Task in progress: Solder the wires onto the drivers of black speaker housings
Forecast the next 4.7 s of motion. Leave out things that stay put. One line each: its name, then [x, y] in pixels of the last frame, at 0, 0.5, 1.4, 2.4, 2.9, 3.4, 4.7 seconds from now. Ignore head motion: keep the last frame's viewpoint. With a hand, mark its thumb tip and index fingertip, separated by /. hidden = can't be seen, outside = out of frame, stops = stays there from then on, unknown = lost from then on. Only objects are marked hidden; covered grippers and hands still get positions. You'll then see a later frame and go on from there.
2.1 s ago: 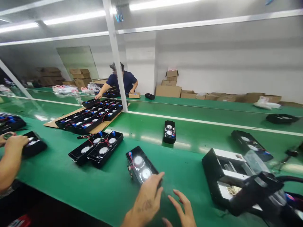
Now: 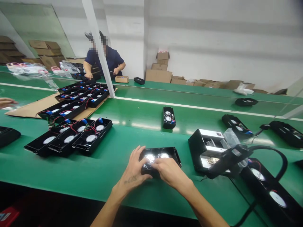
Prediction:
black speaker housing with two drivers: [159, 161] [159, 162] [156, 153] [158, 154] [159, 162] [159, 161] [169, 162]
black corded electric screwdriver: [228, 160] [228, 160] [228, 160] [228, 160] [227, 160] [269, 173] [215, 160]
left hand: [149, 175]/[149, 163] [146, 171]/[151, 163] [149, 160]/[148, 153] [150, 160]/[147, 153] [146, 169]/[148, 170] [147, 167]/[148, 168] [157, 171]/[158, 171]
right hand: [159, 166]/[153, 169] [160, 170]/[156, 173] [153, 160]/[152, 154] [152, 161]/[150, 155] [226, 159]/[242, 158] [237, 158]/[246, 159] [189, 155]/[196, 152]

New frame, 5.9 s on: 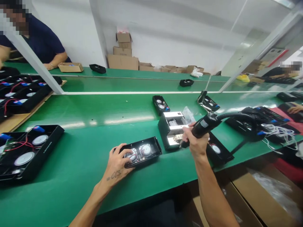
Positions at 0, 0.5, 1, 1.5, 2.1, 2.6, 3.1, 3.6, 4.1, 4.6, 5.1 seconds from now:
black speaker housing with two drivers: [140, 153] [130, 154] [131, 154] [129, 153] [120, 116] [109, 107] stops
black speaker housing with two drivers: [29, 153] [29, 153] [29, 153] [29, 153] [29, 153] [29, 153] [89, 155] [131, 155] [134, 155] [132, 155] [136, 157]
black corded electric screwdriver: [202, 128] [152, 142] [142, 142] [132, 148] [186, 143] [183, 136] stops
left hand: [132, 165]/[130, 165] [135, 165]/[134, 164] [135, 165]/[136, 161] [134, 162]/[137, 152] [125, 126]/[122, 126] [60, 148]/[59, 140] [117, 158]/[119, 143] [119, 163]/[120, 154] [125, 160]/[125, 159] [115, 152]/[121, 149] [117, 168]/[123, 162]
right hand: [183, 128]/[190, 127] [133, 147]/[138, 140] [125, 148]/[132, 143] [116, 157]/[122, 156] [176, 142]/[182, 137] unknown

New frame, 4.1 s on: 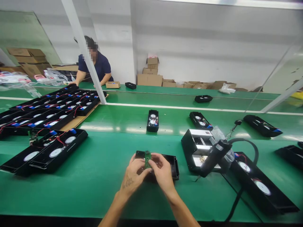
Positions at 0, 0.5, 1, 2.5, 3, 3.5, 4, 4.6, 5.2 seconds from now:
black speaker housing with two drivers: [158, 166] [156, 166] [158, 169] [157, 163] [159, 164] [162, 167] [162, 170] [167, 169] [166, 168]
black corded electric screwdriver: [214, 158] [214, 158] [214, 158] [214, 158] [214, 158] [214, 158] [216, 163] [240, 158] [215, 164]
left hand: [149, 169]/[149, 168] [141, 159]/[146, 157] [140, 176]/[147, 171] [152, 169]/[149, 160] [152, 170]/[149, 160] [151, 178]/[147, 172] [149, 177]/[150, 178] [157, 177]/[157, 178] [158, 177]/[157, 177]
right hand: [149, 160]/[149, 156] [157, 168]/[150, 169] [158, 177]/[150, 177] [154, 170]/[154, 164] [154, 169]/[155, 165] [172, 161]/[171, 155] [203, 161]/[208, 159] [212, 155]/[220, 149] [189, 160]/[196, 153]

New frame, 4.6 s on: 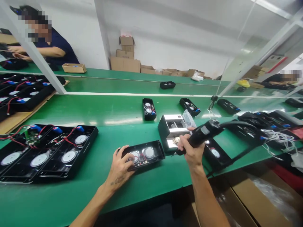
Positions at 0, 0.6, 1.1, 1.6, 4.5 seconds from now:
black corded electric screwdriver: [200, 136] [181, 145] [178, 146] hidden [144, 146]
left hand: [134, 166]/[133, 166] [135, 165]/[133, 166] [135, 166]/[133, 166] [135, 165]/[134, 167] [137, 165]/[140, 160]
right hand: [180, 136]/[187, 130] [159, 145]/[166, 137] [156, 146]/[163, 141] unknown

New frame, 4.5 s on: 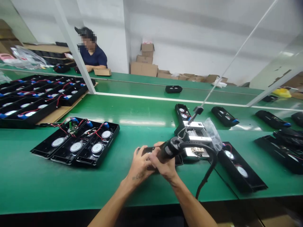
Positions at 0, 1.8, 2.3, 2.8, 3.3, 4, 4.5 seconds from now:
black speaker housing with two drivers: [156, 158] [152, 113] stops
black speaker housing with two drivers: [99, 144] [137, 156] [156, 154] [156, 155] [156, 155] [156, 155] [154, 148]
black corded electric screwdriver: [169, 150] hidden [208, 149] stops
left hand: [154, 168]/[157, 164] [135, 163]/[139, 158] [132, 158]/[135, 156] [142, 160]/[143, 154] [145, 160]/[149, 158] [147, 164]/[151, 158] [149, 154]/[146, 149]

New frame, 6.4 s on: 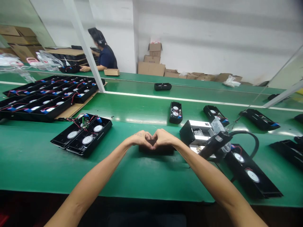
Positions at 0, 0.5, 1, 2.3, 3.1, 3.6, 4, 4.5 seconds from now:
black speaker housing with two drivers: [157, 145] [157, 145] [161, 152] [165, 154] [162, 153] [161, 153] [162, 153] [159, 155]
black corded electric screwdriver: [214, 144] [214, 144] [214, 144] [226, 152] [180, 145] [177, 148] [207, 147] [247, 146]
left hand: [153, 149]/[147, 145] [153, 150]/[148, 144] [150, 162]/[153, 159] [157, 165]/[157, 161] [159, 164]/[161, 160] [158, 162]/[163, 159] [158, 161]/[162, 157] [154, 164]/[155, 157]
right hand: [153, 149]/[156, 146] [153, 148]/[156, 145] [170, 157]/[167, 152] [197, 148]/[201, 143] [163, 146]/[167, 143] [157, 149]/[163, 147] unknown

